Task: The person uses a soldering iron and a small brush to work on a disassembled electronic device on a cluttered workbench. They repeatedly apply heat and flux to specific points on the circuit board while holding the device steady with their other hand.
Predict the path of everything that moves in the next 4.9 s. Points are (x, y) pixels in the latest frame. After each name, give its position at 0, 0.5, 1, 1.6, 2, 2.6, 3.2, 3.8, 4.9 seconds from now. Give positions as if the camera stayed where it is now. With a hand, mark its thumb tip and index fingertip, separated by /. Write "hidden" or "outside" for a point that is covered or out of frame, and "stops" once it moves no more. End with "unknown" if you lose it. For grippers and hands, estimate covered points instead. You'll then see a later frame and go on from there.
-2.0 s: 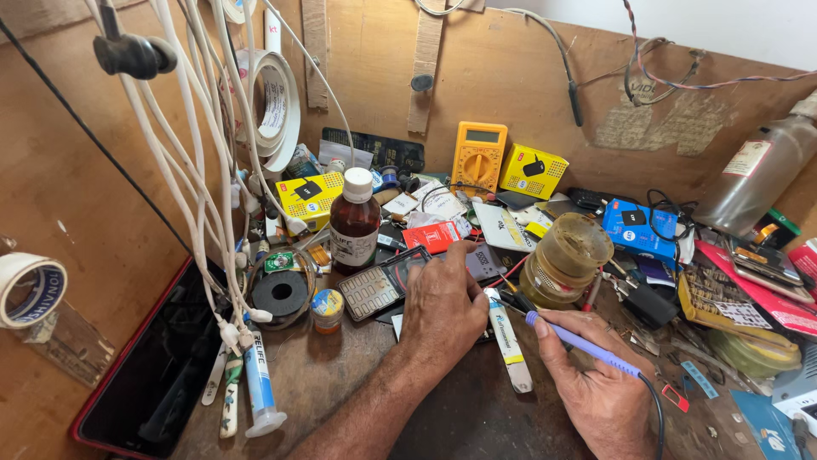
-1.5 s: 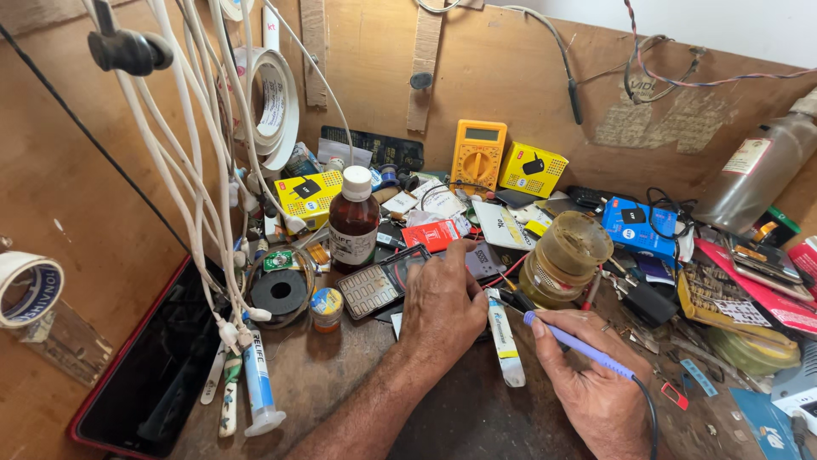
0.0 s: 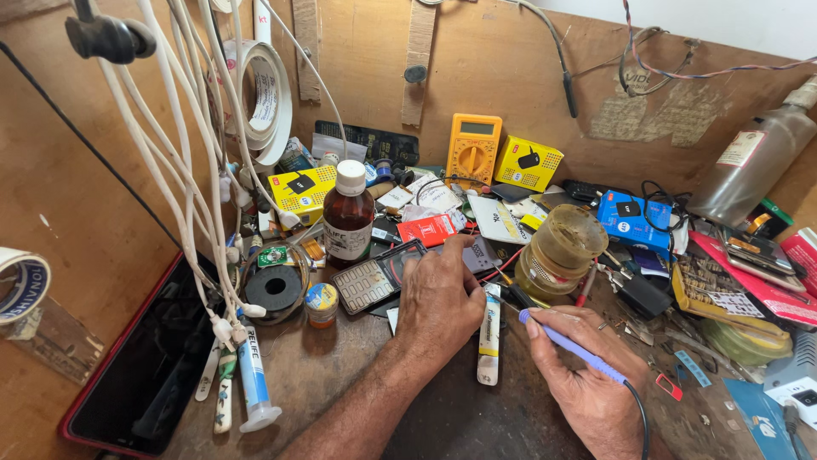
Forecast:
purple soldering iron: (563, 340) (561, 341) (560, 341) (559, 342) (558, 343) (569, 341) (569, 319) (542, 303) (559, 301)
right hand: (533, 329)/(538, 313) (533, 330)/(537, 313) (531, 329)/(535, 315) (532, 330)/(535, 316) (530, 331)/(534, 318) (541, 327)/(548, 313) (540, 310)/(535, 290) (505, 302)/(510, 289) (525, 295)/(530, 289)

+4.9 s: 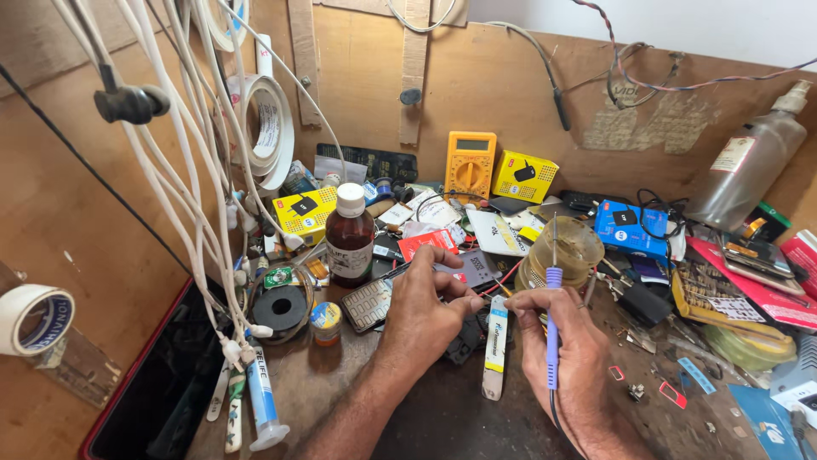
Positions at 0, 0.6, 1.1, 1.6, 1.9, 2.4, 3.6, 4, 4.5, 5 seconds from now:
purple soldering iron: (553, 313) (542, 314) (542, 313) (561, 336) (592, 360) (581, 340) (571, 361) (569, 363) (572, 362) (579, 360)
right hand: (521, 308)/(524, 302) (505, 310)/(508, 301) (508, 310)/(514, 304) (530, 330)/(536, 304) (564, 329)/(558, 292) (550, 328)/(557, 303) (539, 343)/(546, 329) (537, 345)/(541, 330) (541, 344)/(547, 328) (545, 340)/(552, 326)

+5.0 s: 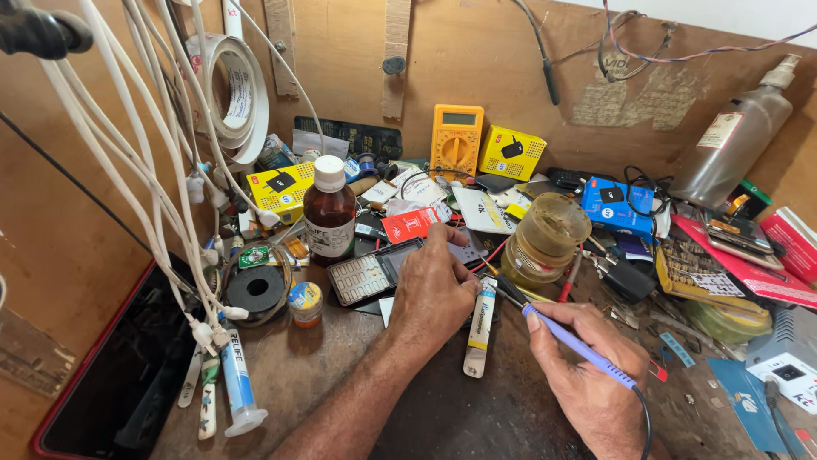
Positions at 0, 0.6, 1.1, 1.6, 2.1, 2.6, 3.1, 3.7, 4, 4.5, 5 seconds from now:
purple soldering iron: (567, 339) (563, 342) (560, 344) (591, 330) (574, 331) (567, 331) (565, 331) (563, 334) (558, 339) stops
right hand: (534, 320)/(540, 305) (531, 324)/(536, 308) (529, 326)/(535, 312) (557, 309)/(558, 293) (533, 321)/(541, 304) (528, 322)/(538, 304) (528, 323)/(537, 304) (526, 324)/(534, 305) (525, 325)/(532, 310) stops

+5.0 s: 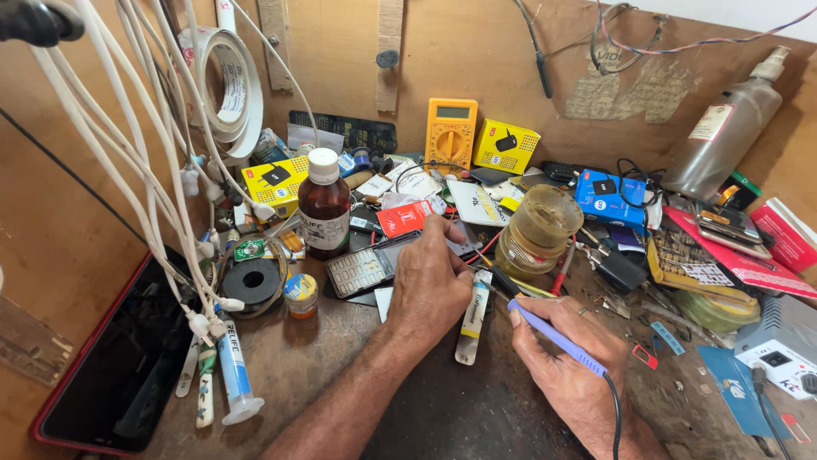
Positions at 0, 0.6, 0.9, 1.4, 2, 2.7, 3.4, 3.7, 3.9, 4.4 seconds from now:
purple soldering iron: (546, 331) (573, 324) (579, 327) (585, 329) (570, 319) (501, 291) (470, 264) (469, 267) (500, 272) (530, 289)
flat white stick with blue and yellow label: (474, 317) (500, 278) stops
disassembled keypad phone: (392, 259) (388, 258) (384, 264) (401, 256) (410, 253) stops
black and yellow utility knife: (506, 284) (506, 284) (506, 284) (506, 284) (506, 284) (506, 284) (512, 295) (569, 276) (611, 261) (616, 259)
left hand: (463, 270)/(454, 237) (466, 269)/(444, 239) (464, 267)/(441, 239) (442, 251)/(427, 228) (566, 309)/(564, 312) (507, 275)/(511, 283) (471, 263)/(489, 279) (471, 263)/(486, 280) (502, 274)/(501, 289) (532, 290)/(526, 290)
right hand: (518, 317)/(523, 302) (540, 302)/(552, 284) (546, 301)/(557, 281) (554, 301)/(576, 290) (561, 316)/(570, 286) (607, 314)/(606, 303) (521, 308)/(537, 289) (549, 298)/(560, 297) (617, 292)/(618, 261) (630, 275)/(634, 263)

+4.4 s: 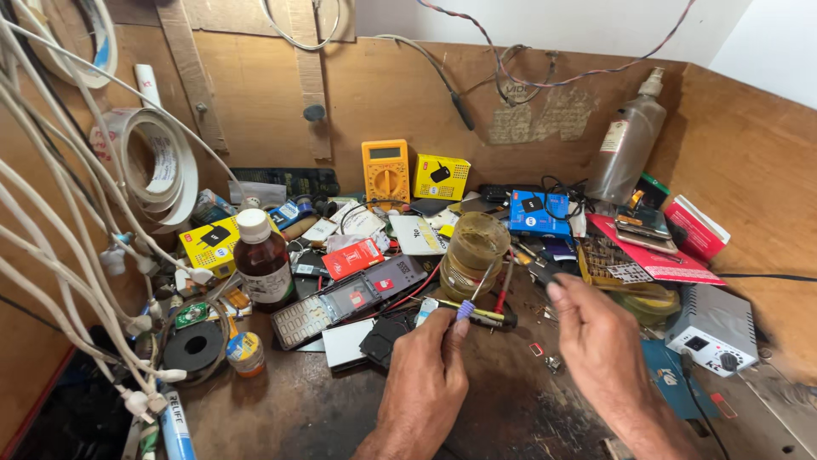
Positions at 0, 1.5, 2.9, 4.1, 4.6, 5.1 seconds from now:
purple soldering iron: (461, 317) (466, 320) (458, 315) (469, 330) (527, 281) (629, 281)
black and yellow utility knife: (545, 273) (547, 271) (540, 275) (553, 316) (557, 318) (562, 320)
left hand: (461, 318)/(460, 318) (478, 321)/(471, 325) (458, 310)/(471, 334) (467, 310)/(472, 324) (506, 258)/(514, 274) (558, 271)/(562, 278)
right hand: (552, 289)/(557, 276) (558, 296)/(562, 284) (545, 293)/(554, 278) (564, 313)/(580, 298) (509, 438)/(514, 389) (648, 286)/(634, 267)

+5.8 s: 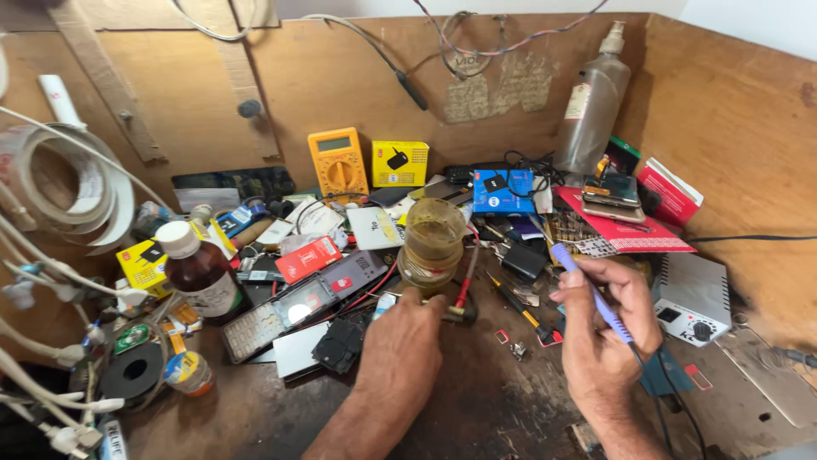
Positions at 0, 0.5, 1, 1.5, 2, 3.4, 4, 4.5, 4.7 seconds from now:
purple soldering iron: (585, 284) (583, 280) (582, 281) (582, 284) (583, 285) (527, 337) (474, 334) stops
disassembled keypad phone: (306, 303) (306, 303) (306, 303) (306, 303) (306, 303) (315, 295) (324, 300) (314, 299) (314, 300)
left hand: (424, 327)/(438, 306) (446, 322)/(449, 310) (477, 312)/(473, 316) (469, 303)/(476, 270) (489, 340)/(497, 315) (312, 321)/(313, 306) (320, 302)/(322, 281) (297, 302)/(292, 283) (297, 307)/(292, 284)
right hand: (575, 274)/(585, 264) (574, 271)/(581, 264) (571, 274)/(582, 264) (572, 275)/(582, 266) (572, 278)/(581, 268) (506, 324)/(501, 303) (452, 321)/(446, 299) stops

